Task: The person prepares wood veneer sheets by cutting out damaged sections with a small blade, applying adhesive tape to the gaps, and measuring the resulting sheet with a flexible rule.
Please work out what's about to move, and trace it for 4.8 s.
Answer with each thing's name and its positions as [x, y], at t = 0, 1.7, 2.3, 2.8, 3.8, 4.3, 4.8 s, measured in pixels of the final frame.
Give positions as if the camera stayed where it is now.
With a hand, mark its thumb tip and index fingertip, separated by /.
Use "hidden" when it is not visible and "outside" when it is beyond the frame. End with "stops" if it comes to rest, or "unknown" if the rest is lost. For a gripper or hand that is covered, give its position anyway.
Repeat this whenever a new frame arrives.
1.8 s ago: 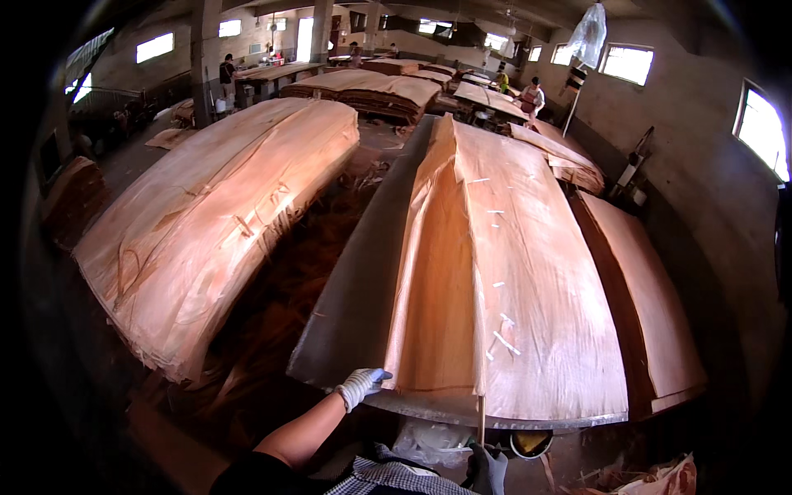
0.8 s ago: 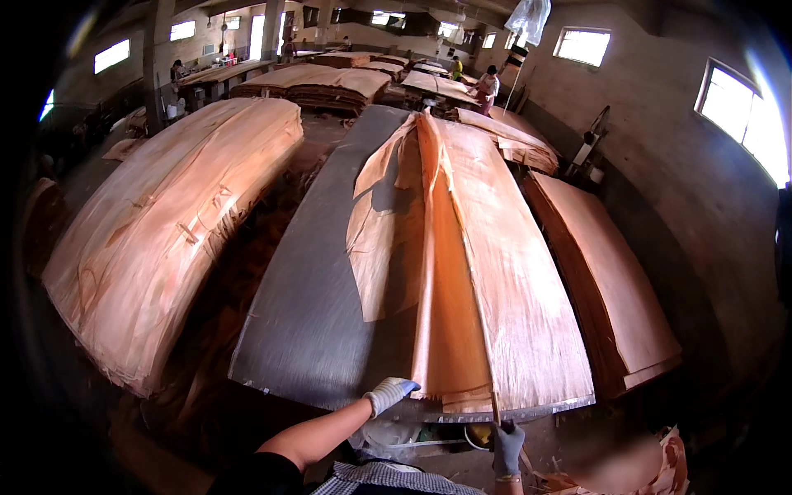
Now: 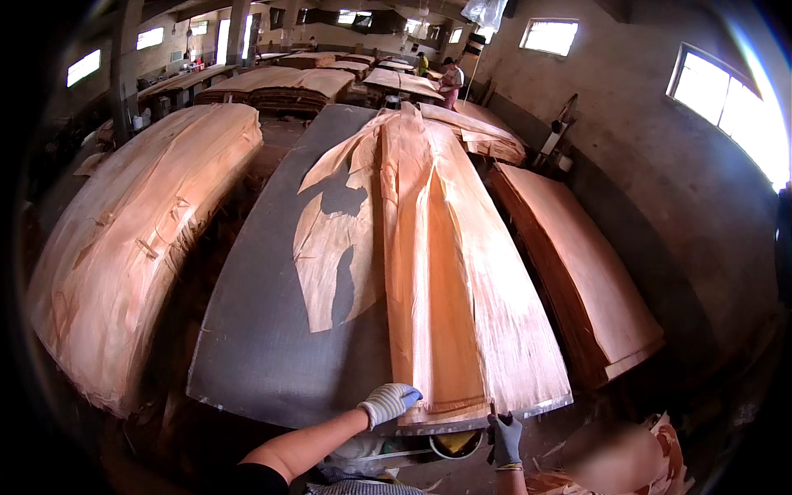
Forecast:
long bamboo pole: [493, 410] [524, 279] [514, 269] [489, 215] [468, 283] [420, 276] [484, 281]
ragged veneer scrap with a split: [332, 262] [339, 266] [338, 261] [256, 320] hidden hidden hidden
bunch of long jagged veneer scraps: [346, 158] [346, 158] [346, 158] [346, 158] [346, 158] [363, 149] [356, 155]
left hand: [418, 396]/[417, 397] [335, 333]/[324, 320] [299, 323]/[299, 323] [192, 403]/[192, 402] [293, 390]/[289, 373] [297, 405]/[294, 389] [378, 390]/[381, 374]
right hand: [492, 417]/[492, 422] [541, 451]/[541, 454] [555, 437]/[556, 442] [528, 336]/[531, 345] [483, 442]/[483, 443] [470, 444]/[470, 448] [515, 441]/[517, 448]

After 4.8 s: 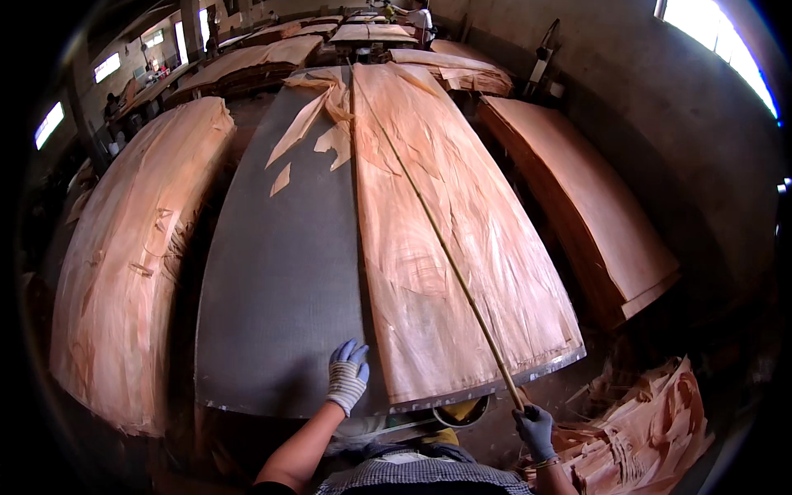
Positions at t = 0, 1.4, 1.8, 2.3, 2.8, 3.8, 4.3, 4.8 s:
long bamboo pole: [442, 243] [445, 143] [445, 143] [445, 143] [445, 143] [445, 143] [450, 204] [468, 413]
large taped veneer sheet: [445, 235] [445, 235] [445, 235] [445, 235] [445, 235] [468, 246] [468, 241] [440, 252]
angular veneer offcut: [394, 146] [384, 158] [379, 158] [303, 205] [318, 242] stops
small dark knife: hidden [428, 184] [434, 194] [371, 285] hidden hidden hidden hidden
left hand: [364, 367]/[364, 349] [439, 326]/[426, 308] [440, 324]/[426, 305] [434, 318]/[422, 306] [434, 320]/[423, 296] [532, 337]/[520, 343] [437, 309]/[440, 317] [302, 348]/[313, 347]
right hand: [516, 411]/[519, 418] [433, 186]/[431, 184] [404, 178]/[407, 174] [343, 302]/[334, 300] [569, 325]/[580, 320] [548, 365]/[547, 362] [490, 432]/[484, 425] [465, 392]/[461, 394]

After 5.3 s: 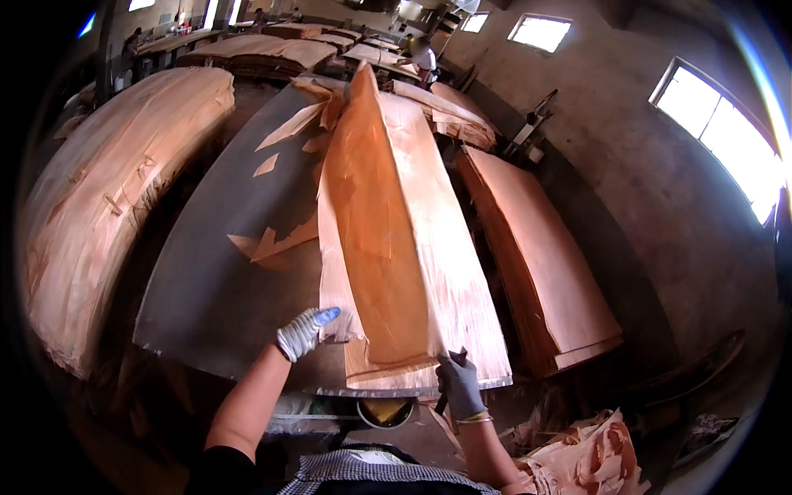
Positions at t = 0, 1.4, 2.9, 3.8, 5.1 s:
large taped veneer sheet: [408, 241] [540, 261] [564, 291] [553, 295] [549, 327]
small dark knife: [444, 396] [621, 337] hidden hidden hidden
left hand: [338, 311]/[347, 317] [545, 340]/[537, 350] [513, 359]/[511, 359] [522, 361]/[518, 358] [525, 368]/[520, 374]
right hand: [446, 357]/[445, 360] [615, 336]/[614, 338] [609, 344]/[608, 345] [589, 348]/[588, 349] [598, 352]/[598, 350]

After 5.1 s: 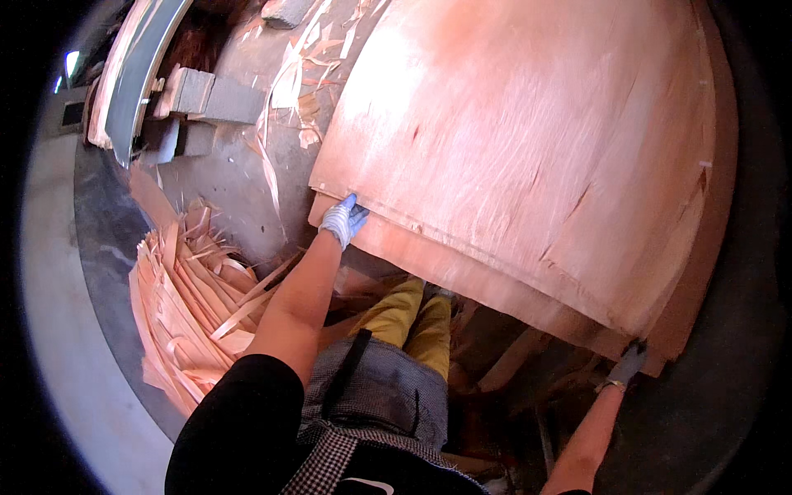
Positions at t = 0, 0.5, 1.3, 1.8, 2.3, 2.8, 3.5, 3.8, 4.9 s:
long bamboo pole: hidden hidden [565, 368] [603, 337] [696, 276] [757, 230] hidden hidden [78, 126]
large taped veneer sheet: [526, 142] [518, 164] [565, 127] [631, 128] [658, 151] outside stops
left hand: [349, 191]/[356, 197] [345, 190]/[347, 198] [408, 231]/[404, 246] [502, 269]/[504, 250] [504, 275]/[500, 254] [495, 351]/[486, 338] [452, 355]/[446, 344] [360, 322]/[362, 315] [118, 254]/[128, 246]
right hand: [637, 341]/[645, 336] [623, 334]/[628, 328] [529, 400]/[540, 396] [592, 353]/[597, 350] [636, 390]/[638, 390] [637, 438]/[639, 434] [666, 417]/[661, 419] [659, 474]/[667, 459] [110, 209]/[122, 204]

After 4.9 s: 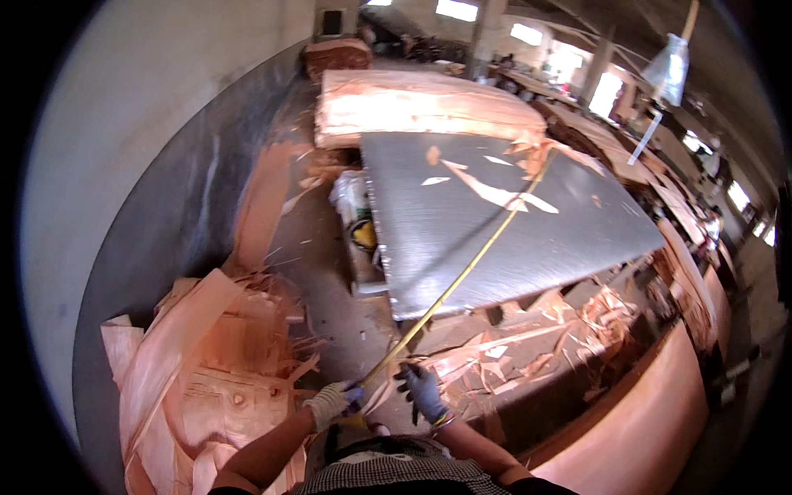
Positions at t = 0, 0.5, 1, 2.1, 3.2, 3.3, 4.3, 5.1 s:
long bamboo pole: [470, 266] [422, 185] [408, 154] [350, 135] [345, 71] [347, 69] [357, 69] [363, 76]
bunch of long jagged veneer scraps: [535, 156] [483, 102] [456, 90] hidden hidden hidden hidden hidden
small dark knife: [415, 411] [357, 269] [441, 249] hidden hidden hidden hidden [335, 64]
torn, crumpled veneer sheet: [427, 118] [427, 118] [427, 118] [427, 118] [427, 118] [427, 118] [364, 80] [359, 65]
left hand: [361, 391]/[364, 390] [277, 297]/[281, 302] [277, 200]/[280, 205] [261, 138]/[260, 142] [308, 85]/[313, 84] [308, 86]/[314, 85] [320, 80]/[322, 82] [303, 84]/[302, 88]
right hand: [403, 367]/[400, 367] [363, 231]/[363, 237] [433, 226]/[439, 223] [337, 143]/[337, 146] [315, 86]/[314, 88] [316, 86]/[315, 88] [339, 90]/[338, 91] [340, 57]/[343, 58]

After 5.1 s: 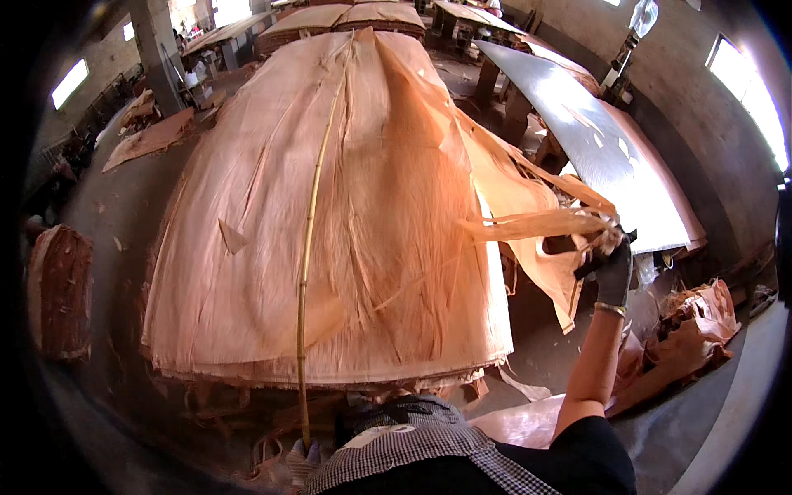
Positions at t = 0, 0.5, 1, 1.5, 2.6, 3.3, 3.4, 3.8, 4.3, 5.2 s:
long bamboo pole: [311, 217] [309, 209] [329, 222] [391, 207] hidden hidden hidden hidden [311, 393] [311, 393]
small dark knife: [594, 262] [570, 291] [550, 312] [534, 328] hidden hidden hidden hidden hidden hidden
torn, crumpled veneer sheet: [501, 192] [468, 208] [451, 231] [443, 225] [429, 203] [429, 185] [427, 193] [383, 205] [370, 224] [388, 188]
left hand: [316, 439]/[314, 440] [323, 421]/[322, 433] [334, 416]/[335, 421] [376, 382]/[379, 390] [353, 308]/[355, 312] [364, 322]/[366, 325] [364, 321]/[366, 325] [316, 305]/[307, 295] [333, 364]/[337, 342] [390, 284]/[384, 274]
right hand: [615, 235]/[607, 227] [451, 333]/[451, 329] [499, 310]/[504, 302] [523, 326]/[522, 326] [399, 391]/[397, 383] [403, 386]/[403, 386] [389, 388]/[391, 381] [338, 384]/[345, 374] [425, 335]/[442, 342] [375, 313]/[378, 315]

